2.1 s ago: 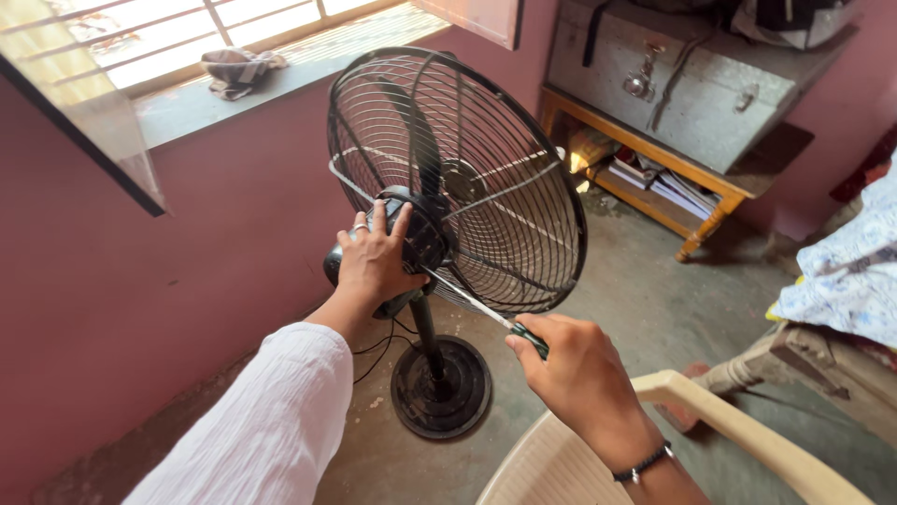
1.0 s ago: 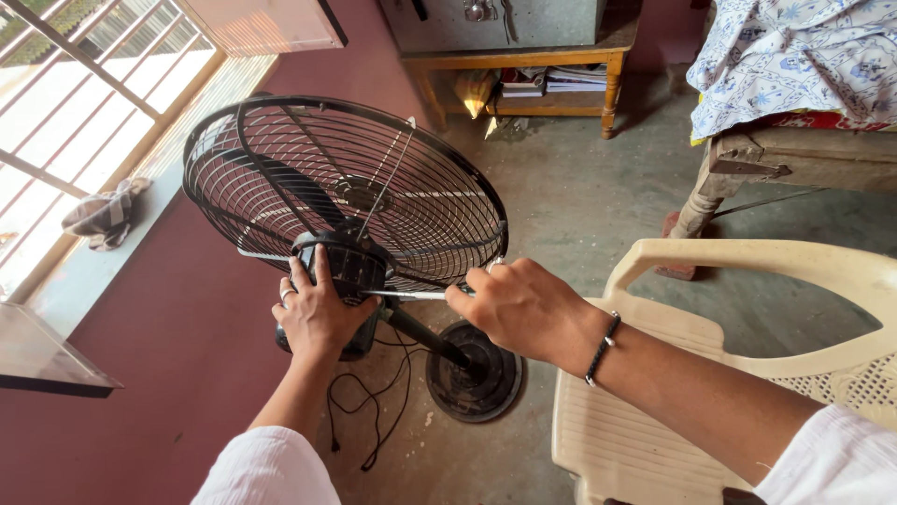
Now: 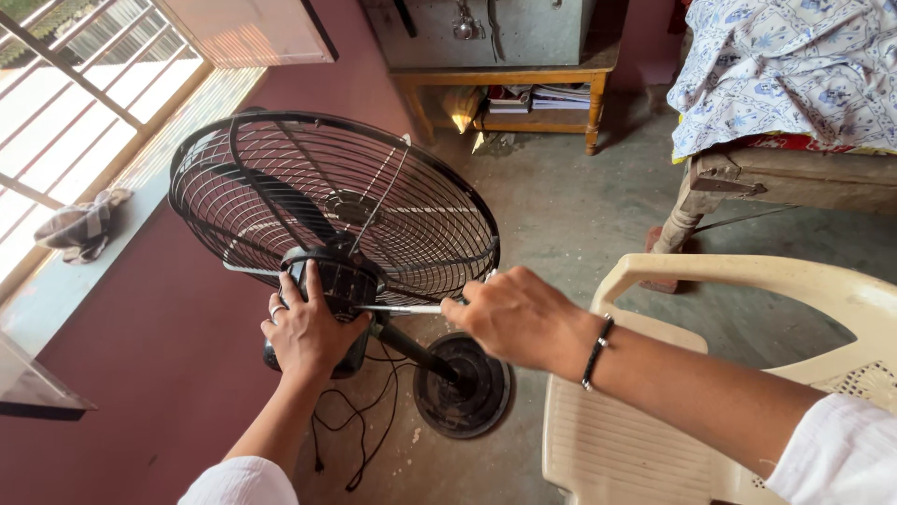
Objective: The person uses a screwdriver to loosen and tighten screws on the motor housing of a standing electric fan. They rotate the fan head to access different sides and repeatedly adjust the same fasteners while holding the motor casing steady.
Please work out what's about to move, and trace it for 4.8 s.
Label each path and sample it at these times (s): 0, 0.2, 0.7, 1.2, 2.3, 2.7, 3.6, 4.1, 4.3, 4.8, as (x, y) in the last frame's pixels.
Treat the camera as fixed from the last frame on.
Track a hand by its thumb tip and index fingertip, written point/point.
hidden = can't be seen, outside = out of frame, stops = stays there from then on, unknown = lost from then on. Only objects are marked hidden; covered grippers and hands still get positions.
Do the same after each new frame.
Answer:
green-handled screwdriver: (430, 309) (428, 310) (427, 311) (427, 310) (421, 309) (421, 314) (422, 255) (416, 250) (412, 250) (405, 243)
right hand: (473, 309)/(456, 306) (476, 311)/(458, 308) (459, 325)/(455, 312) (457, 325)/(457, 313) (459, 314)/(438, 297) (463, 326)/(438, 305) (471, 253)/(453, 252) (454, 254)/(447, 249) (447, 257)/(440, 248) (444, 233)/(450, 234)

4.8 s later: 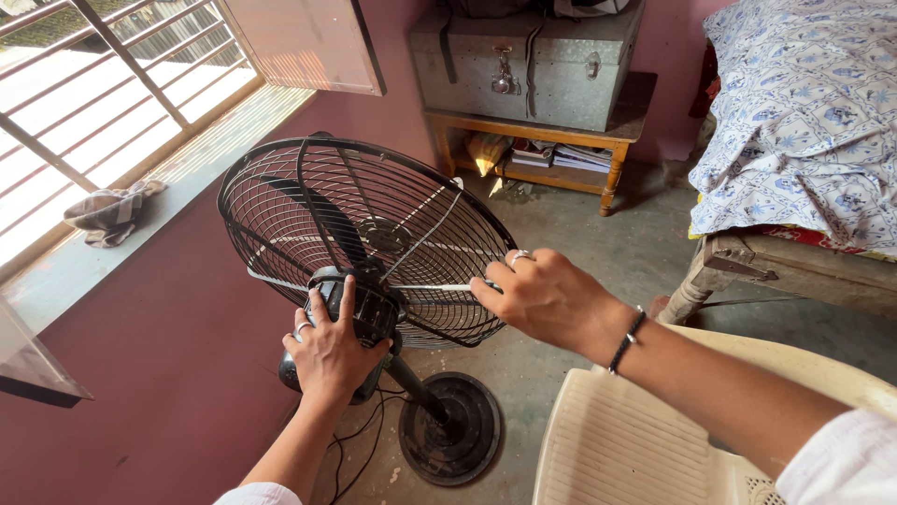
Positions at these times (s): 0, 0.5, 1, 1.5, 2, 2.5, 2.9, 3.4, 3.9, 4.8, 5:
green-handled screwdriver: (460, 288) (457, 291) (455, 284) (456, 283) (453, 271) (455, 259) (467, 278) (487, 320) (487, 342) (274, 389) (267, 394)
black pedestal fan: (369, 276) (369, 276) (369, 275) (369, 274) (369, 274) (369, 272) (368, 276) (370, 282) (368, 285) (333, 292) (323, 294)
left hand: (390, 349)/(349, 275) (389, 348)/(348, 275) (390, 349)/(347, 275) (390, 350)/(345, 275) (389, 350)/(345, 275) (389, 346)/(343, 273) (390, 348)/(342, 273) (390, 343)/(305, 282) (377, 341)/(306, 286) (337, 359)/(290, 299) (325, 368)/(282, 310)
right hand: (499, 284)/(504, 286) (492, 298)/(479, 285) (492, 285)/(495, 287) (498, 284)/(484, 278) (494, 261)/(466, 259) (476, 263)/(490, 259) (488, 289)/(486, 277) (518, 338)/(514, 314) (523, 365)/(520, 339) (296, 435)/(311, 409) (282, 449)/(301, 429)

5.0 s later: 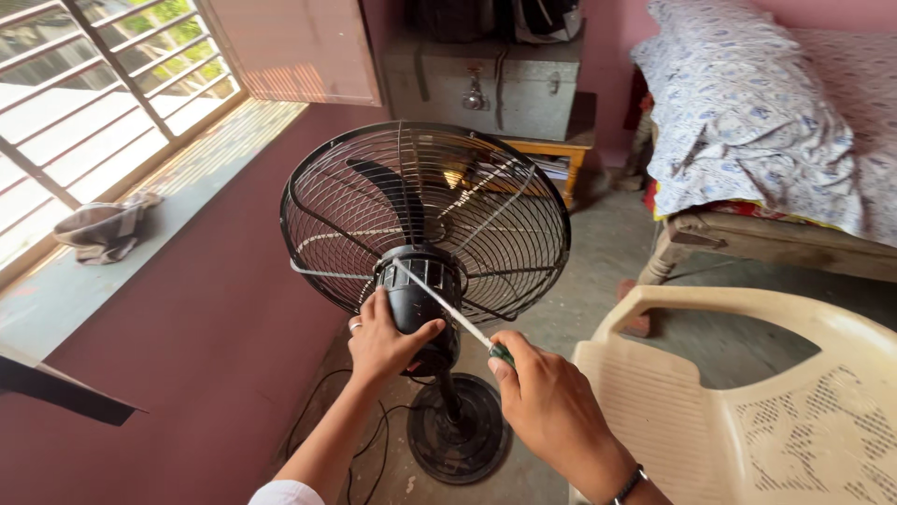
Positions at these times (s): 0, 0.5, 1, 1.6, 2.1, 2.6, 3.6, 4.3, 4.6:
green-handled screwdriver: (462, 321) (408, 207) (378, 159) (384, 104) (395, 122) (390, 121) (363, 163) (364, 165) (367, 179)
black pedestal fan: (425, 264) (413, 252) (415, 234) (422, 193) (432, 196) (429, 190) (403, 181) (414, 157) (413, 171)
left hand: (440, 328)/(379, 285) (427, 313)/(363, 285) (428, 297)/(361, 278) (480, 223)/(409, 237) (486, 225)/(413, 241) (448, 201)/(409, 173) (422, 199)/(392, 169) (409, 178)/(374, 146) (403, 190)/(375, 155)
right hand: (493, 360)/(498, 347) (436, 240)/(447, 232) (415, 183)/(430, 174) (419, 125)/(424, 106) (424, 135)/(432, 120) (427, 140)/(437, 130) (414, 179)/(409, 143) (409, 168)/(397, 121) (405, 184)/(399, 138)

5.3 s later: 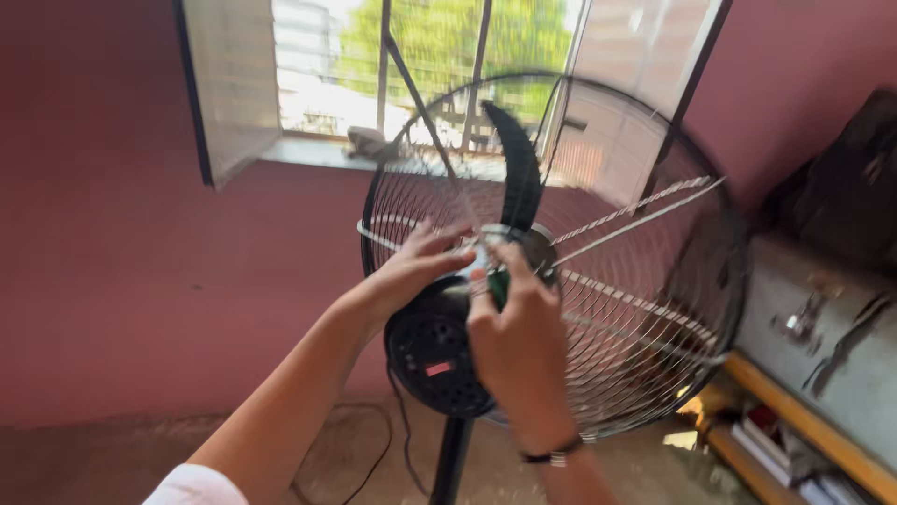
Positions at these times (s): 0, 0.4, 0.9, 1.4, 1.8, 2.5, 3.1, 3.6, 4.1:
green-handled screwdriver: (457, 189) (458, 202) (568, 212) (569, 219) (602, 349) outside outside outside outside
black pedestal fan: (512, 274) (537, 285) (556, 275) (558, 278) (555, 283) (574, 351) (633, 427) (625, 414) (618, 412)
left hand: (484, 244)/(482, 216) (513, 261)/(520, 245) (576, 256)/(548, 233) (555, 265)/(538, 251) (552, 329)/(525, 312) (549, 415)/(553, 403) (640, 488)/outside (617, 495)/(643, 502) (613, 482)/(633, 489)
right hand: (482, 273)/(493, 243) (500, 270)/(509, 266) (587, 257)/(588, 249) (599, 285)/(616, 286) (634, 423)/(667, 408) outside outside outside outside

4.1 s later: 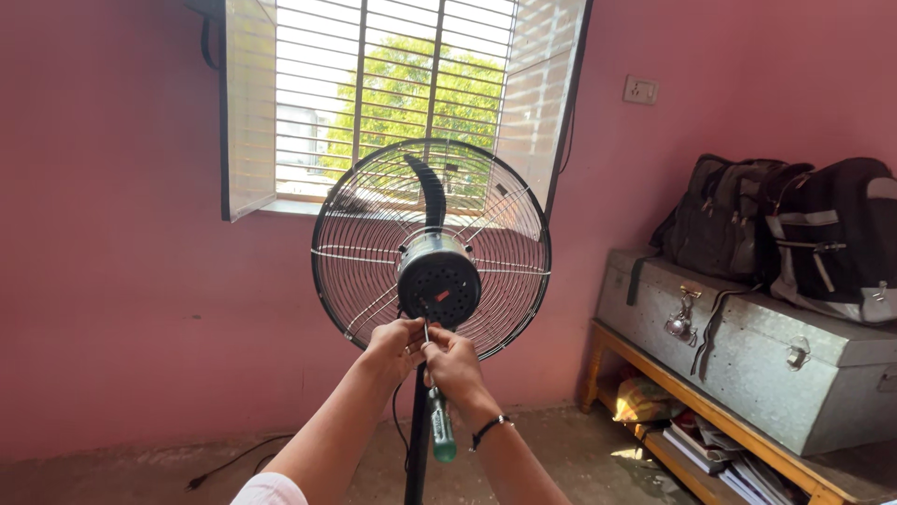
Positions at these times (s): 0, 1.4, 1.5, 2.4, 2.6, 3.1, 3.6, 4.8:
green-handled screwdriver: (435, 386) (440, 388) (439, 387) (438, 415) (448, 426) (459, 467) (460, 449) (460, 442)
left hand: (433, 300)/(443, 304) (431, 303)/(442, 308) (429, 299)/(441, 303) (446, 290)/(446, 291) (445, 294)/(439, 302) (451, 284)/(440, 237) (433, 278)/(437, 241) (430, 278)/(432, 242)
right hand: (411, 325)/(403, 312) (423, 336)/(417, 345) (420, 335)/(416, 345) (417, 337)/(412, 328) (412, 331)/(417, 324) (415, 329)/(419, 334) (422, 328)/(425, 332) (422, 318)/(417, 318)

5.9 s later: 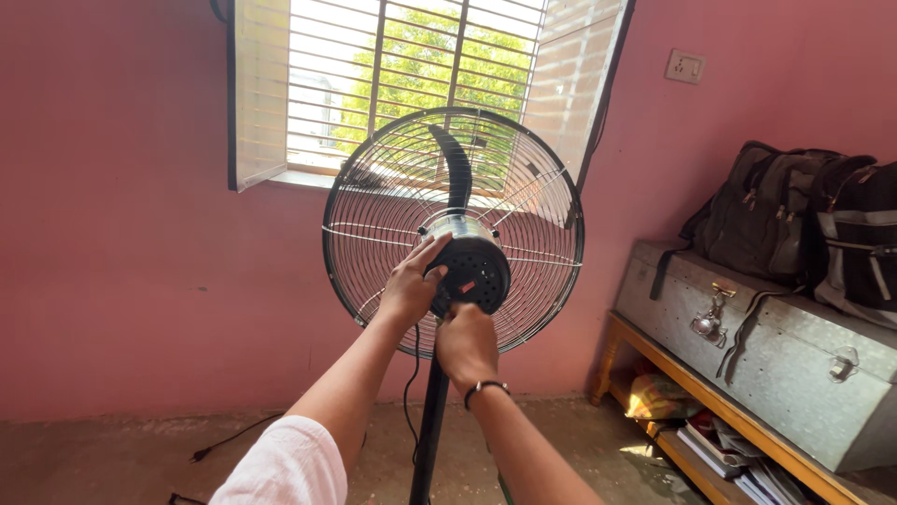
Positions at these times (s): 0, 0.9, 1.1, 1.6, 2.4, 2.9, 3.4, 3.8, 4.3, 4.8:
green-handled screwdriver: (498, 473) (487, 453) (487, 454) (484, 449) (500, 478) (492, 439) (485, 400) (497, 438) (509, 489) hidden
right hand: (447, 310)/(443, 315) (447, 312)/(440, 315) (448, 313)/(442, 318) (446, 312)/(439, 315) (450, 314)/(442, 317) (448, 316)/(446, 320) (442, 298)/(429, 298) (442, 302)/(433, 312) (448, 314)/(444, 312) (446, 314)/(441, 318)

